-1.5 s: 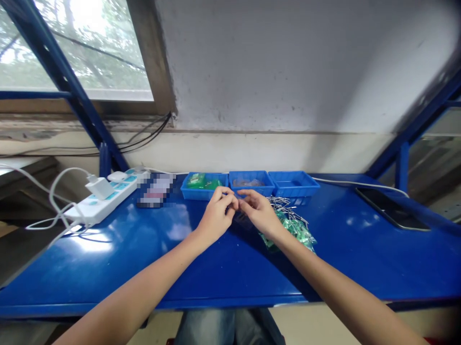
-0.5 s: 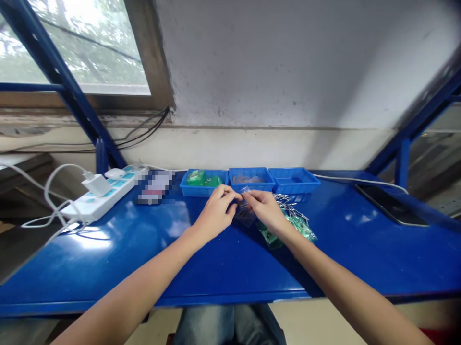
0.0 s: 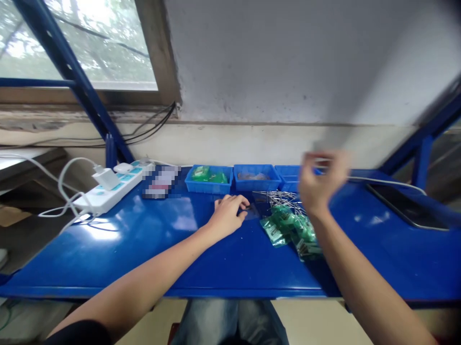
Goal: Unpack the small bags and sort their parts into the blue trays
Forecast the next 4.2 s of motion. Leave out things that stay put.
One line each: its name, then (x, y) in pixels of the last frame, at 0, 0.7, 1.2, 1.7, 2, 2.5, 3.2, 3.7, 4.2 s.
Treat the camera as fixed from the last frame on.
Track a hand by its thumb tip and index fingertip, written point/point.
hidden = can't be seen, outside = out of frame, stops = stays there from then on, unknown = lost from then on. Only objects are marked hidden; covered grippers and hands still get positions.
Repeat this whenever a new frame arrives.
small clear plastic bag: (249, 212) (242, 200) (247, 190) (243, 189) (251, 189) (273, 167) hidden hidden hidden
green parts bag: (275, 230) (275, 230) (275, 230) (275, 230) (275, 230) (273, 227) (252, 196) (246, 186) (248, 181)
left hand: (245, 213)/(247, 207) (233, 199)/(239, 201) (234, 193)/(243, 198) (238, 190)/(240, 189) (245, 200)/(251, 197) (266, 227)/(261, 219) (239, 193)/(240, 194) (238, 186)/(245, 194) (240, 198)/(247, 195)
right hand: (309, 161)/(309, 162) (245, 192)/(244, 198) (251, 190)/(255, 192) (255, 194)/(248, 199) (258, 184)/(264, 192) (284, 166)/(284, 167) (256, 182)/(248, 196) (256, 191)/(258, 191) (254, 187)/(249, 198)

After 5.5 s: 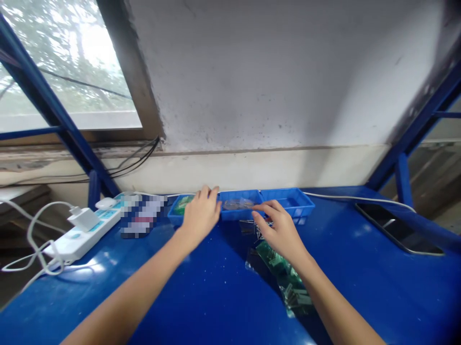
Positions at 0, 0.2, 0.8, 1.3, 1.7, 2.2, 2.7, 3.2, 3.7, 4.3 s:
green parts bag: (272, 259) (272, 259) (272, 259) (264, 256) (248, 233) (213, 167) (197, 143) (199, 149) (204, 152) (184, 181)
left hand: (223, 209)/(225, 202) (268, 254)/(257, 246) (248, 245)/(247, 251) (258, 255)/(252, 249) (237, 231)/(240, 236) (205, 173)/(202, 168) (198, 158)/(200, 155) (188, 159)/(202, 164) (193, 166)/(202, 164) (191, 181)/(189, 172)
right hand: (256, 212)/(250, 210) (257, 212)/(253, 210) (272, 245)/(264, 230) (262, 235)/(259, 240) (254, 218)/(251, 229) (225, 174)/(226, 168) (222, 153)/(212, 158) (215, 160)/(206, 156) (219, 153)/(210, 163) (210, 166)/(206, 167)

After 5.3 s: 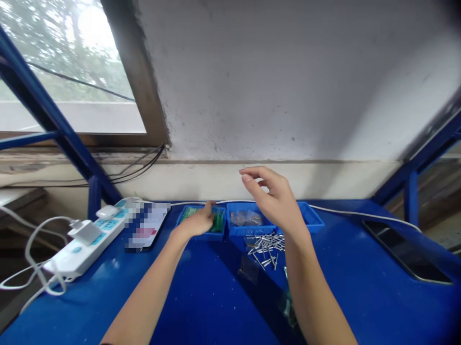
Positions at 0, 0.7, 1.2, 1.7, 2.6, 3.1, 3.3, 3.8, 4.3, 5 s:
small clear plastic bag: (249, 269) (242, 261) (236, 255) (233, 252) (230, 247) (224, 252) (230, 205) hidden hidden hidden
green parts bag: hidden (292, 272) (292, 272) (292, 272) (292, 272) (292, 272) (293, 270) (295, 266) (264, 254) (237, 251)
left hand: (214, 214)/(214, 207) (252, 285)/(251, 271) (228, 252)/(233, 251) (220, 245)/(225, 240) (223, 263)/(233, 264) (219, 245)/(220, 243) (223, 214)/(225, 211) (291, 278)/(291, 257) (248, 252)/(255, 262) (227, 251)/(231, 255)
right hand: (246, 180)/(239, 177) (288, 293)/(283, 288) (245, 247)/(238, 251) (235, 247)/(234, 243) (234, 251)/(233, 261) (240, 257)/(227, 251) (268, 232)/(261, 228) (288, 221)/(282, 222) (275, 226)/(268, 231) (245, 262)/(236, 260)

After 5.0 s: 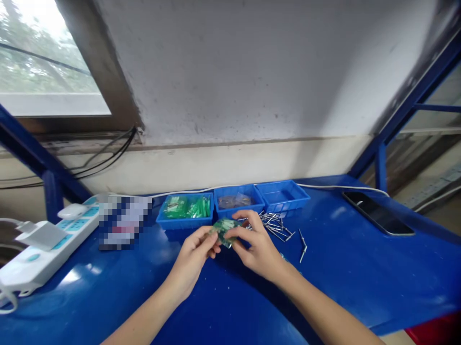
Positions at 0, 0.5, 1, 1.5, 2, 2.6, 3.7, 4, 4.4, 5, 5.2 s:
green parts bag: (226, 230) (223, 228) (308, 155) (181, 199) hidden hidden hidden hidden hidden hidden hidden
green parts bag: (292, 278) (292, 278) (289, 285) (221, 281) (180, 245) (198, 223) (200, 245) (196, 242) (191, 220) (190, 212) hidden
left hand: (215, 231)/(221, 236) (213, 241)/(223, 245) (290, 290)/(274, 270) (228, 273)/(232, 270) (196, 244)/(200, 244) (196, 235)/(203, 235) (198, 249)/(199, 249) (199, 246)/(199, 238) (194, 220)/(197, 213) (194, 216)/(196, 215) (217, 242)/(223, 230)
right hand: (235, 240)/(225, 239) (231, 232)/(234, 243) (296, 172)/(298, 173) (190, 195)/(185, 193) (186, 207)/(184, 208) (212, 230)/(213, 232) (210, 251)/(207, 238) (218, 238)/(209, 239) (224, 223)/(214, 217) (254, 203)/(248, 201) (281, 233)/(282, 209)

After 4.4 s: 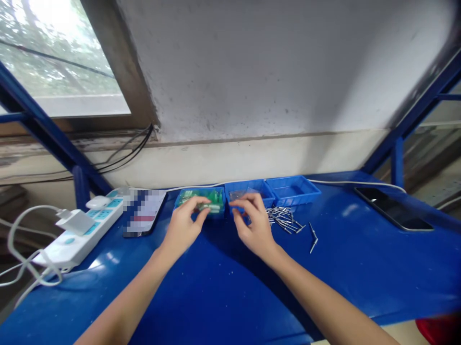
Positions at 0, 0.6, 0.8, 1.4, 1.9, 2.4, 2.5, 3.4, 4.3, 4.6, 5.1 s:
small clear plastic bag: hidden hidden hidden hidden (245, 231) (242, 234) (242, 234) (245, 236) (243, 218) (242, 223) (243, 223)
pile of metal rivets: (284, 218) (284, 218) (284, 218) (266, 225) (267, 229) (270, 231) stops
left hand: (209, 210)/(211, 205) (208, 208)/(209, 207) (231, 231)/(235, 221) (251, 240)/(255, 230) (245, 233)/(246, 227) (234, 224)/(237, 216) (221, 217)/(227, 210) (239, 230)/(235, 220) (235, 227)/(239, 226) (236, 221)/(237, 227) (236, 226)/(240, 225)
right hand: (237, 213)/(228, 207) (266, 195)/(259, 194) (292, 225)/(292, 202) (264, 237)/(261, 208) (263, 231)/(258, 211) (266, 203)/(265, 188) (262, 200)/(264, 192) (264, 203)/(266, 204) (248, 219)/(246, 206) (252, 231)/(244, 233) (248, 220)/(244, 222)

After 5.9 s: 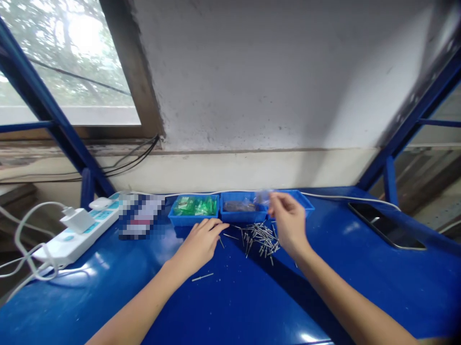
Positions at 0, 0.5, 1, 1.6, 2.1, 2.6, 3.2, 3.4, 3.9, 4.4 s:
metal rivet: hidden (230, 236) (230, 236) (231, 235) (226, 227) (227, 228) hidden hidden hidden hidden
metal rivet: hidden (229, 238) (229, 238) (229, 238) (229, 238) (231, 236) (234, 234) (232, 238) (230, 225) (230, 226)
left hand: (218, 237)/(230, 229) (219, 238)/(220, 245) (219, 239)/(220, 245) (222, 234)/(224, 239) (220, 228)/(221, 230) (222, 228)/(224, 233) (225, 236)/(229, 233) (223, 235)/(225, 238) (223, 227)/(226, 229) (223, 229)/(225, 228)
right hand: (272, 197)/(271, 200) (313, 183)/(310, 183) (283, 204)/(284, 198) (254, 194)/(247, 193) (234, 220)/(236, 226) (232, 226)/(233, 230) (280, 193)/(283, 188) (264, 202)/(266, 203) (236, 228)/(235, 236) (235, 227)/(235, 238)

